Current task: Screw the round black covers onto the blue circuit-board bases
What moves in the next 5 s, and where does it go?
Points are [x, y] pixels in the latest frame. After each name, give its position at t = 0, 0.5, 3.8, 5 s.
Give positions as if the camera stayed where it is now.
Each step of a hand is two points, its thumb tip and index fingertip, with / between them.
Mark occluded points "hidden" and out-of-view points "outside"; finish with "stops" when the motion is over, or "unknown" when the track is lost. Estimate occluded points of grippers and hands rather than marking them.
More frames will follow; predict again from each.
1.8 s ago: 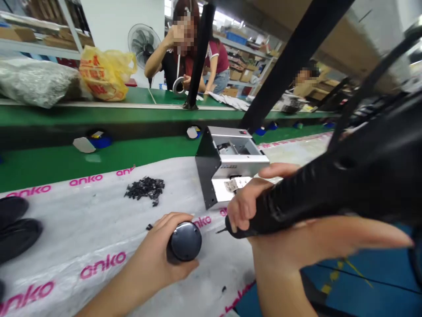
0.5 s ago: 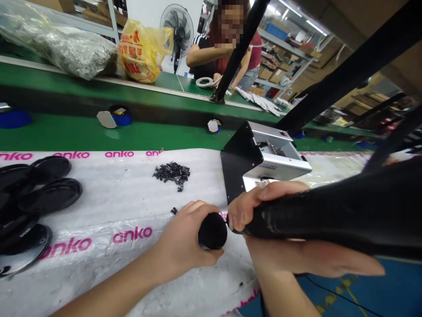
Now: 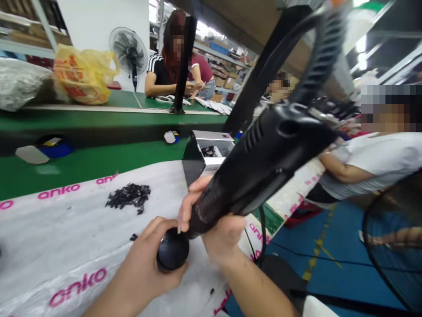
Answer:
black electric screwdriver: [254, 167] [288, 126] [331, 230] [360, 158]
blue base with black cover: [173, 249] [171, 244] [34, 163] outside
left hand: [177, 259]/[184, 232] [169, 258]/[176, 223] [45, 143]/[39, 156] [166, 276]/[179, 229]
right hand: [249, 225]/[200, 189] [278, 155]/[244, 158] [378, 245]/[318, 214] [319, 151]/[328, 147]

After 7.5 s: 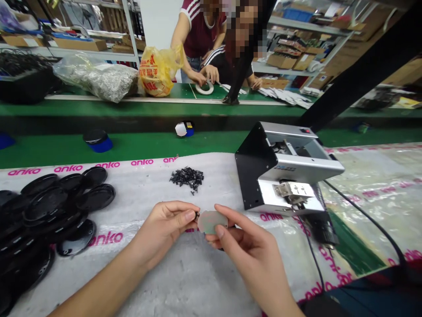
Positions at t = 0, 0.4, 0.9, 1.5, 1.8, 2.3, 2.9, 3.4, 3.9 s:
left hand: [200, 212]/[201, 211] [201, 211]/[202, 209] [208, 216]/[206, 209] [222, 248]/[228, 212] [219, 226]/[221, 210] [220, 223]/[226, 216] [218, 227]/[220, 209] [219, 224]/[223, 209] [222, 225]/[227, 211]
right hand: [217, 227]/[213, 209] [218, 228]/[214, 209] [223, 231]/[213, 208] [236, 237]/[228, 217] [239, 241]/[234, 223] [231, 238]/[222, 218] [232, 238]/[216, 229] stops

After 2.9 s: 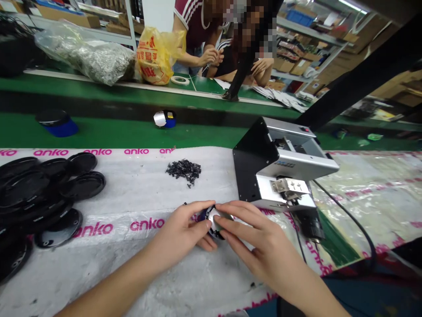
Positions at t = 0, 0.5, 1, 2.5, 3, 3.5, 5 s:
round black cover: hidden hidden hidden [64, 190] [251, 232] [246, 236] [217, 227]
left hand: [214, 220]/[217, 202] [215, 217]/[220, 203] [219, 218]/[224, 204] [222, 218]/[225, 231] [228, 223]/[220, 216] [229, 220]/[215, 211] [206, 225]/[213, 214]
right hand: [229, 231]/[213, 221] [226, 230]/[214, 224] [229, 230]/[215, 221] [88, 191]/[83, 195] [262, 227]/[251, 224] [246, 250]/[235, 219] [218, 245]/[213, 209]

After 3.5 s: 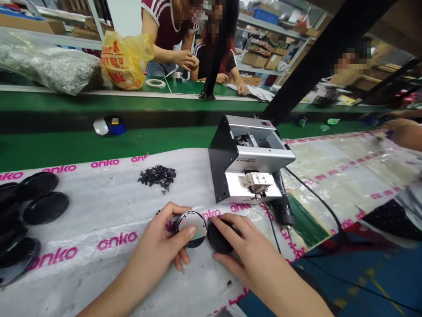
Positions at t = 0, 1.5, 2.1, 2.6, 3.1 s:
blue circuit-board base: [191, 229] [179, 231] [180, 233] [178, 234] [189, 231]
round black cover: [221, 235] [186, 233] [188, 233] [185, 234] [193, 230]
left hand: [199, 223]/[189, 215] [176, 232]/[185, 219] [173, 237]/[187, 219] [176, 246]/[187, 221] [197, 224]/[198, 214]
right hand: [222, 249]/[210, 219] [188, 251]/[181, 215] [192, 249]/[183, 217] [181, 250]/[184, 216] [289, 190]/[297, 190]

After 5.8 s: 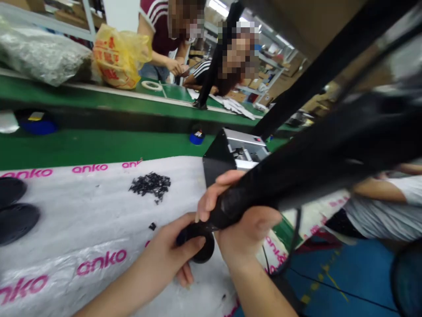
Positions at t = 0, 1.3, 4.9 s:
black electric screwdriver: [303, 172] [297, 221] [271, 199]
blue circuit-board base: [196, 244] [192, 246] [40, 129]
round black cover: [200, 246] [198, 244] [45, 121]
blue circuit-board base: [196, 137] [196, 137] [196, 161]
left hand: [209, 236]/[208, 223] [205, 274]/[210, 231] [201, 172]/[199, 158]

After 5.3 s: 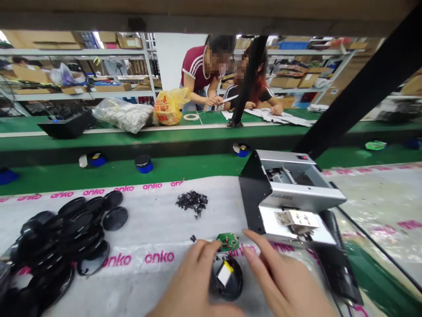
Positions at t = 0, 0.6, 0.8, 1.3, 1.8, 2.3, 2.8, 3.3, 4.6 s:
blue circuit-board base: [227, 276] [222, 278] [218, 278] [198, 267] [200, 259] [200, 257] [198, 256] [191, 261] [216, 256]
left hand: [230, 292]/[223, 245] [197, 218]/[200, 218] [199, 218]/[203, 220] [207, 227]/[204, 222] [206, 222]/[203, 228] [208, 225]/[204, 233] [211, 228]/[208, 234] [220, 239]/[220, 236] [229, 250]/[228, 237]
right hand: [246, 247]/[237, 234] [213, 234]/[225, 243] [219, 237]/[222, 239] [220, 241]/[216, 236] [220, 241]/[214, 236] [219, 241]/[213, 237] [220, 240]/[213, 236] [225, 251]/[217, 227] [238, 285]/[237, 255]

